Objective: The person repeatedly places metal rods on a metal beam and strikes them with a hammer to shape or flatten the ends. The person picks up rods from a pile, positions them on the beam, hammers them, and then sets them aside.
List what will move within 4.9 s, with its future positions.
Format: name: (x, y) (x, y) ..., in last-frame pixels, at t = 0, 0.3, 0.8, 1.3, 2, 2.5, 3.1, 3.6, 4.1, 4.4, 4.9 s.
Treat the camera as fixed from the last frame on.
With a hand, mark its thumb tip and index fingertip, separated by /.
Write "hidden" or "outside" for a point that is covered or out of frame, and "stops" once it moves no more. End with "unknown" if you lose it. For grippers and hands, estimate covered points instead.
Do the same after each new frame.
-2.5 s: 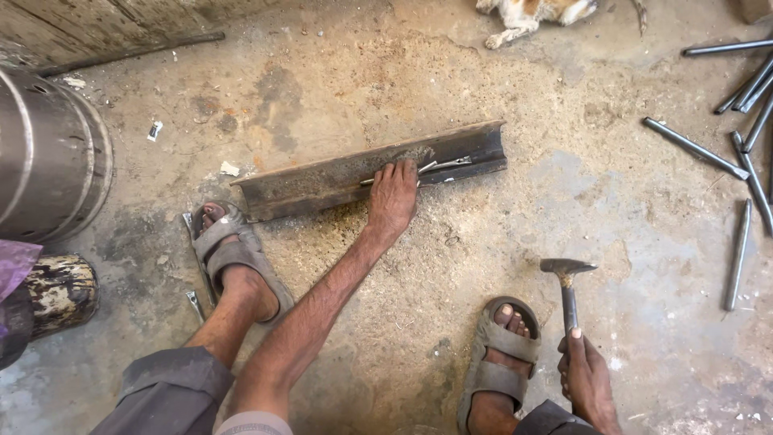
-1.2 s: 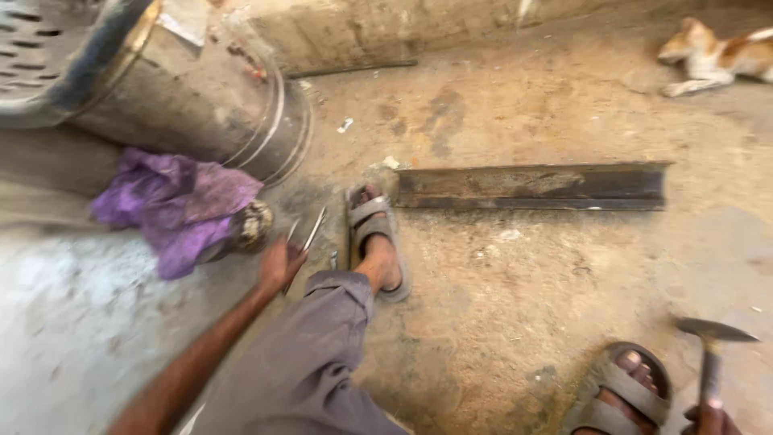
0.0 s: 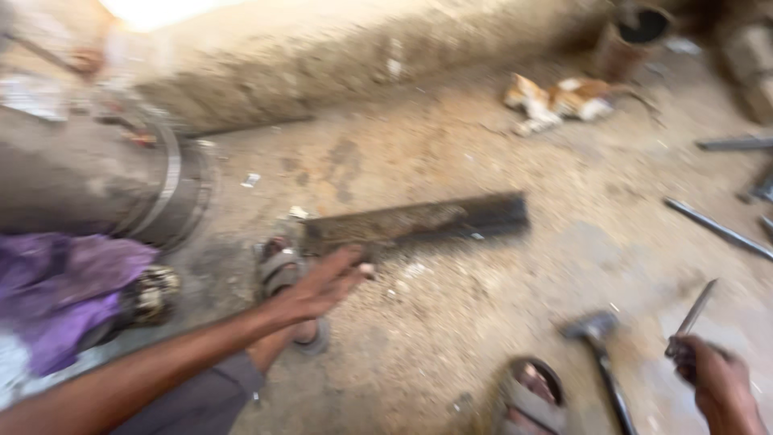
hammer: (603, 362) (603, 362) (603, 362) (603, 362) (596, 351) (591, 346) (575, 354) (588, 357) (587, 355) (587, 355) (582, 351)
short metal punch: (366, 268) (449, 244) (460, 236) (459, 217) (451, 226) (437, 217) (454, 214) (480, 209) (481, 212) (484, 215) (487, 221)
metal rod with flat end: (692, 317) (477, 263) (479, 250) (450, 225) (449, 232) (447, 231) (439, 231) stops
left hand: (360, 272)/(362, 251) (463, 263)/(451, 254) (485, 264)/(473, 254) (426, 232)/(443, 207) (435, 233)/(437, 220) (432, 238)/(429, 227) (453, 223)/(457, 238) (478, 221)/(485, 208) stops
right hand: (684, 333)/(677, 345) (490, 293)/(484, 296) (479, 295)/(484, 290) (617, 380)/(652, 368) (607, 411)/(637, 412) (608, 400)/(628, 394) (602, 398)/(594, 392) (609, 401)/(590, 393) (605, 393)/(583, 395) (603, 392)/(583, 394) (597, 384)/(585, 391)

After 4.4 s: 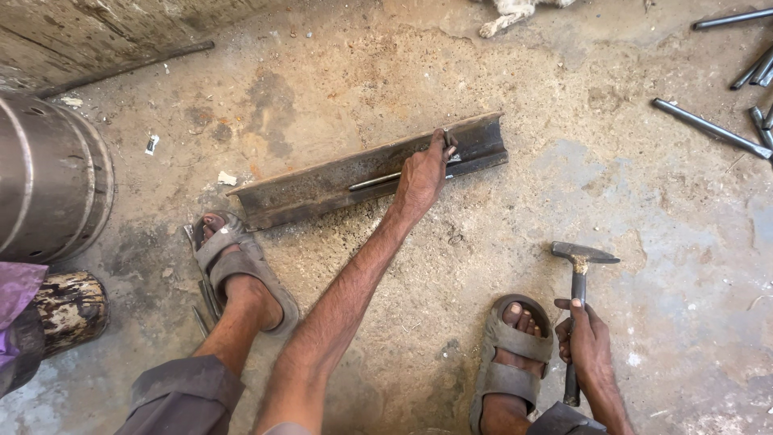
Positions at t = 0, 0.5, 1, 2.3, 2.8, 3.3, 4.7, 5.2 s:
hammer: (579, 295) (575, 293) (558, 279) (512, 202) (498, 172) (524, 128) (718, 365) outside
short metal punch: (448, 140) (452, 146) (458, 146) (462, 141) (464, 142) (463, 141) (657, 395) (657, 395)
left hand: (442, 153)/(444, 134) (443, 154)/(445, 136) (446, 156)/(449, 132) (447, 150)/(457, 130) (445, 151)/(462, 125) (448, 146)/(458, 123) (595, 324)/(591, 316) (541, 290)/(525, 193)
right hand: (579, 304)/(558, 306) (574, 298)/(561, 303) (557, 279)/(548, 302) (536, 218)/(538, 240) (524, 190)/(528, 205) (544, 157)/(541, 189) (686, 374)/(672, 394) (621, 426)/(620, 433)

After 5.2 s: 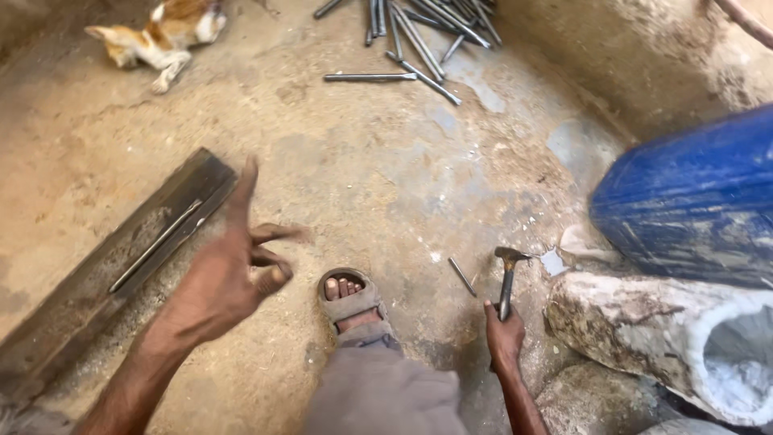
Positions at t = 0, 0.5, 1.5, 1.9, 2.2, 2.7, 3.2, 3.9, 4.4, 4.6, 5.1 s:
hammer: (506, 288) (477, 259) (488, 240) (493, 254) (495, 252) (503, 235) (316, 219) (362, 221) (349, 233) (349, 231) (319, 215)
short metal punch: (463, 275) (463, 275) (463, 275) (463, 275) (463, 275) (478, 261) (293, 262) (185, 190) (226, 197) (226, 213) (218, 205)
left hand: (289, 267)/(243, 203) (346, 326)/(346, 259) (349, 345)/(347, 276) (277, 324)/(241, 293) (251, 303)/(246, 285) (278, 280)/(277, 268) (317, 257)/(319, 249) (214, 188)/(207, 179) (241, 197)/(240, 184) (245, 214)/(252, 197) (227, 212)/(221, 187)
right hand: (489, 304)/(494, 309) (459, 284)/(470, 281) (454, 265)/(464, 260) (480, 276)/(491, 272) (479, 273)/(492, 273) (468, 253)/(476, 253) (327, 260)/(329, 244) (360, 246)/(374, 251) (349, 260)/(364, 260) (349, 258)/(366, 259) (339, 231)/(342, 245)

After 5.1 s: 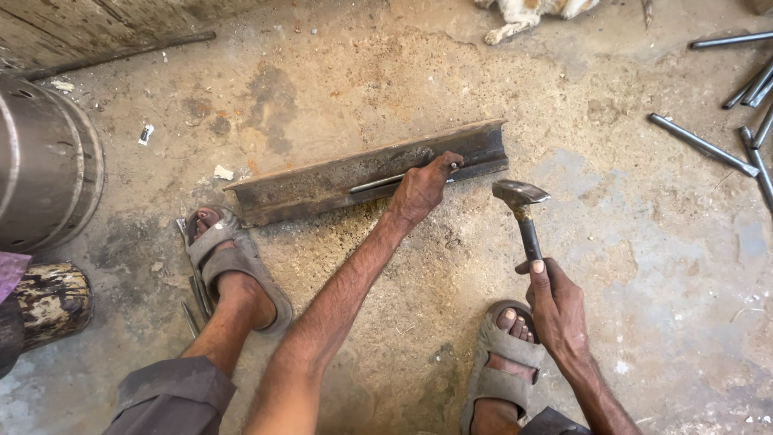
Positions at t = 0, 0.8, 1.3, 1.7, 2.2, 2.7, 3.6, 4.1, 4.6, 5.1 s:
hammer: (528, 236) (491, 209) (509, 202) (520, 199) (555, 218) (501, 204) (564, 263) (545, 266) (557, 270) (557, 272)
short metal punch: (453, 168) (455, 160) (462, 161) (462, 158) (461, 160) (457, 157) (466, 236) stops
metal rod with flat end: (402, 179) (402, 179) (402, 179) (402, 179) (402, 179) (402, 179) (402, 179) (413, 172) (436, 194) (362, 194)
left hand: (436, 170)/(455, 150) (447, 159)/(457, 151) (449, 155)/(461, 146) (450, 153)/(461, 146) (451, 157)/(463, 145) (448, 155)/(459, 147) (421, 196)/(414, 170) (406, 181)/(399, 162) (416, 201)/(413, 184) (333, 193)/(331, 180)
right hand: (541, 266)/(524, 275) (509, 228)/(509, 244) (530, 226)/(521, 242) (530, 220)/(520, 235) (548, 228)/(532, 234) (517, 222)/(512, 242) (564, 278)/(542, 301) (550, 280)/(530, 304) (551, 274)/(531, 297) (545, 257)/(528, 280)

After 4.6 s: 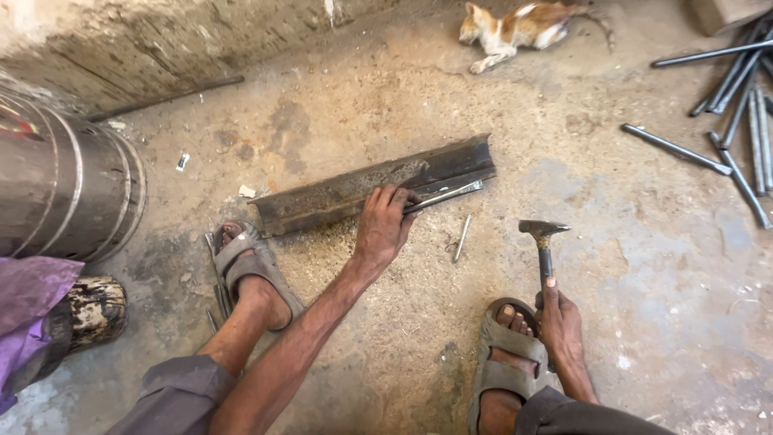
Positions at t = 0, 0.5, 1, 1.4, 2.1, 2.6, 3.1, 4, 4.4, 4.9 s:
hammer: (545, 263) (547, 266) (592, 284) (578, 273) (580, 275) stops
short metal punch: (463, 238) (463, 238) (463, 238) (463, 238) (463, 238) (463, 238) (463, 238) (459, 235) (453, 241) (466, 220)
metal rod with flat end: (432, 201) (368, 191) hidden hidden hidden hidden hidden hidden hidden hidden
metal rod with flat end: (676, 149) (676, 149) (676, 149) (676, 149) (662, 154) (522, 180) (429, 177) stops
left hand: (418, 215)/(414, 199) (342, 207)/(341, 196) (204, 287)/(190, 286) (197, 289)/(180, 287) (139, 299)/(117, 289) (268, 256)/(263, 228) (409, 199)/(409, 178) (464, 257)/(446, 250) (455, 261)/(437, 254) (460, 246)/(453, 244)
right hand: (552, 281)/(535, 306) (545, 266)/(532, 290) (574, 292)/(581, 302) (558, 284)/(581, 296) (669, 165)/(676, 138) (537, 186)/(540, 187) (466, 184)/(454, 172) (579, 312)/(601, 305) (582, 309)/(603, 300) (568, 312)/(592, 305)

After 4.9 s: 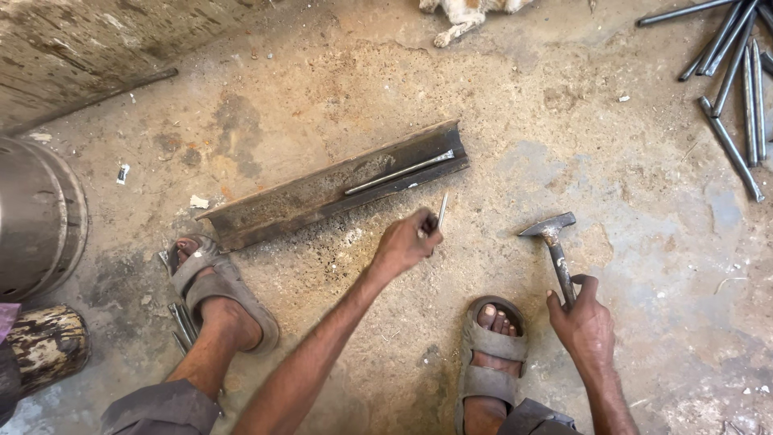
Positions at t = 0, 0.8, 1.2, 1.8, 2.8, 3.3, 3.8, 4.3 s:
hammer: (562, 266) (561, 268) (561, 267) (544, 265) (500, 150) (549, 131) (490, 172) (509, 156)
short metal punch: (441, 213) (441, 146) (444, 144) (451, 145) stops
left hand: (440, 234)/(433, 232) (437, 159)/(435, 131) (439, 155)/(441, 138) (437, 160)/(445, 131) (443, 154)/(458, 126) (442, 158)/(455, 128) (439, 158)/(453, 131) (437, 154)/(449, 126)
right hand: (554, 294)/(578, 284) (551, 297)/(576, 287) (559, 295)/(577, 288) (551, 289)/(540, 300) (532, 189)/(528, 204) (553, 185)/(541, 199) (531, 184)/(536, 185) (526, 192)/(522, 212)

